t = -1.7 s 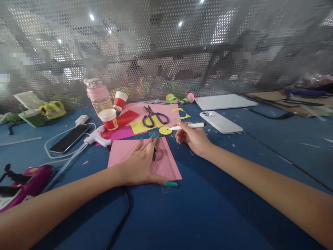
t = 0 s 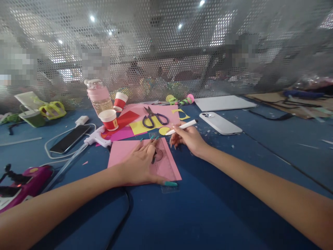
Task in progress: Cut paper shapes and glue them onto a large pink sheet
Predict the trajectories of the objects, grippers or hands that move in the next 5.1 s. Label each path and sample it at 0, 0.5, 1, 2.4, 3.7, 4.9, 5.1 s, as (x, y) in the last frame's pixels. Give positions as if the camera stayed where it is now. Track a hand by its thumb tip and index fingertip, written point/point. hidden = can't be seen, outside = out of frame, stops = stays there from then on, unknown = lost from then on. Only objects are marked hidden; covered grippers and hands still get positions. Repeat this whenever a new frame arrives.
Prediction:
left hand: (171, 185)/(161, 146) (172, 186)/(161, 153) (173, 187)/(161, 153) (171, 185)/(160, 147) stops
right hand: (172, 126)/(174, 130) (166, 127)/(171, 132) (165, 129)/(170, 133) (169, 127)/(172, 131) (166, 128)/(170, 133) stops

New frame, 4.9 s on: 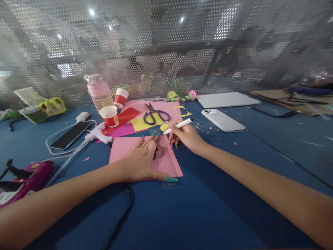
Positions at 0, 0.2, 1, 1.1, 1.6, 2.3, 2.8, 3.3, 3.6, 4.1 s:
white marker pen: (178, 126) (178, 126) (177, 128) (177, 129) (177, 132) (180, 143) (186, 151) (188, 153) (187, 154) (180, 128)
left hand: (174, 181)/(161, 143) (174, 181)/(161, 144) (174, 182)/(160, 154) (174, 182)/(159, 156) (171, 181)/(158, 154) (170, 181)/(160, 146) (171, 182)/(161, 154) (171, 182)/(161, 149) (172, 181)/(162, 147) (174, 182)/(161, 143)
right hand: (167, 125)/(171, 130) (166, 125)/(170, 130) (166, 128)/(171, 132) (165, 129)/(171, 133) (163, 134)/(171, 139) (166, 150)/(177, 153) (177, 164)/(186, 164) (179, 168)/(191, 166) (181, 170)/(187, 169) (166, 129)/(173, 132)

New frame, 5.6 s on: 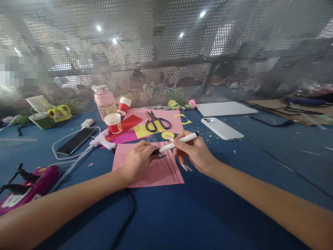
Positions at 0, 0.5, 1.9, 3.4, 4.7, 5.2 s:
pink paper sheet: (148, 164) (148, 164) (147, 164) (167, 158) (156, 141) (160, 144)
white marker pen: (178, 142) (168, 156) (185, 132) hidden hidden hidden
black marker cap: (156, 152) (152, 154) (178, 127) hidden hidden hidden
blue-handled scissors: (154, 119) (154, 119) (154, 119) (173, 107) (181, 128) (185, 125)
left hand: (160, 151)/(158, 151) (153, 150)/(158, 143) (166, 171)/(160, 145) (159, 150)/(163, 138) (145, 134)/(140, 123) (150, 138)/(145, 123)
right hand: (172, 141)/(177, 144) (165, 158)/(170, 163) (184, 130)/(186, 127) (172, 111)/(170, 111) (170, 143)/(179, 138) (173, 138)/(182, 133)

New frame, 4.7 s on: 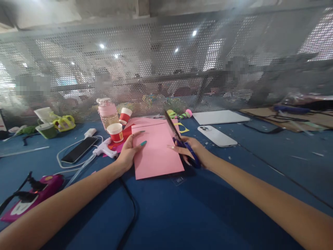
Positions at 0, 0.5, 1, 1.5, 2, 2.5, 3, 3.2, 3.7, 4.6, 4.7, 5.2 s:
pink paper sheet: (156, 149) (160, 151) (155, 126) (156, 138) (151, 132) (155, 138) (145, 159) (145, 163) (145, 175) (154, 127) (150, 123) (146, 136)
blue-handled scissors: (178, 137) (182, 134) (191, 130) (191, 131) (192, 132) (196, 129) (189, 136) (188, 136) (182, 140) (200, 132) (195, 134) (188, 133)
left hand: (146, 142)/(141, 132) (150, 146)/(146, 132) (149, 153)/(160, 150) (157, 163)/(168, 162) (145, 148)/(146, 131) (144, 134)/(147, 122) (145, 138)/(145, 120) (145, 138)/(141, 141) (149, 149)/(144, 151) (149, 136)/(148, 136) (141, 129)/(141, 126) (137, 133)/(137, 123)
right hand: (169, 151)/(177, 146) (172, 145)/(180, 141) (180, 133)/(174, 133) (175, 143)/(183, 143) (180, 133)/(173, 135) (181, 130)/(186, 134) (173, 148)/(184, 145) (170, 148)/(183, 148) (168, 153)/(180, 151) (181, 134)/(185, 136) (178, 138)/(185, 142) (178, 137)/(185, 145)

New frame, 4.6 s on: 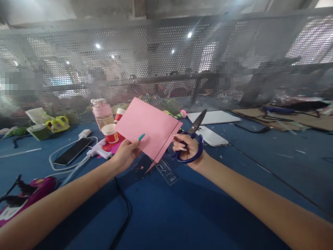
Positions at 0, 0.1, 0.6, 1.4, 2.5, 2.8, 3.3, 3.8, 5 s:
pink paper sheet: (149, 128) (144, 124) (141, 137) (132, 115) (138, 122) stops
blue-handled scissors: (190, 133) (186, 134) (180, 134) (178, 151) (176, 155) stops
left hand: (143, 138)/(143, 137) (136, 130)/(135, 127) (132, 134)/(132, 124) (126, 127)/(120, 101) (131, 129)/(129, 104) (131, 130)/(130, 105) (132, 130)/(130, 106) (132, 130)/(130, 106) (130, 131)/(128, 104)
right hand: (174, 135)/(178, 137) (171, 138)/(178, 143) (171, 138)/(179, 146) (180, 156)/(185, 164) (178, 163)/(185, 165) (178, 163)/(185, 166) (179, 164)/(186, 167) (179, 162)/(188, 166) (179, 160)/(187, 164)

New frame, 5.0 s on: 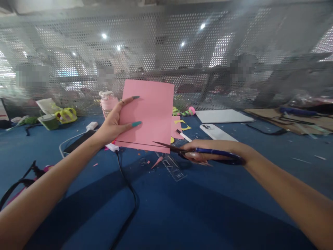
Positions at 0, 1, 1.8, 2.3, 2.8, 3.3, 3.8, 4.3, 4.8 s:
left hand: (138, 124)/(137, 96) (134, 135)/(134, 95) (136, 136)/(138, 97) (137, 137)/(138, 97) (137, 137)/(138, 96) (136, 136)/(138, 95) (136, 135)/(137, 95) (137, 136)/(138, 95) (139, 136)/(139, 93)
right hand: (189, 156)/(195, 160) (181, 154)/(194, 164) (183, 159)/(194, 159) (182, 156)/(196, 161) (182, 158)/(195, 160) (182, 158)/(195, 159) (183, 158)/(195, 159) (183, 160)/(195, 158) (184, 155)/(193, 158)

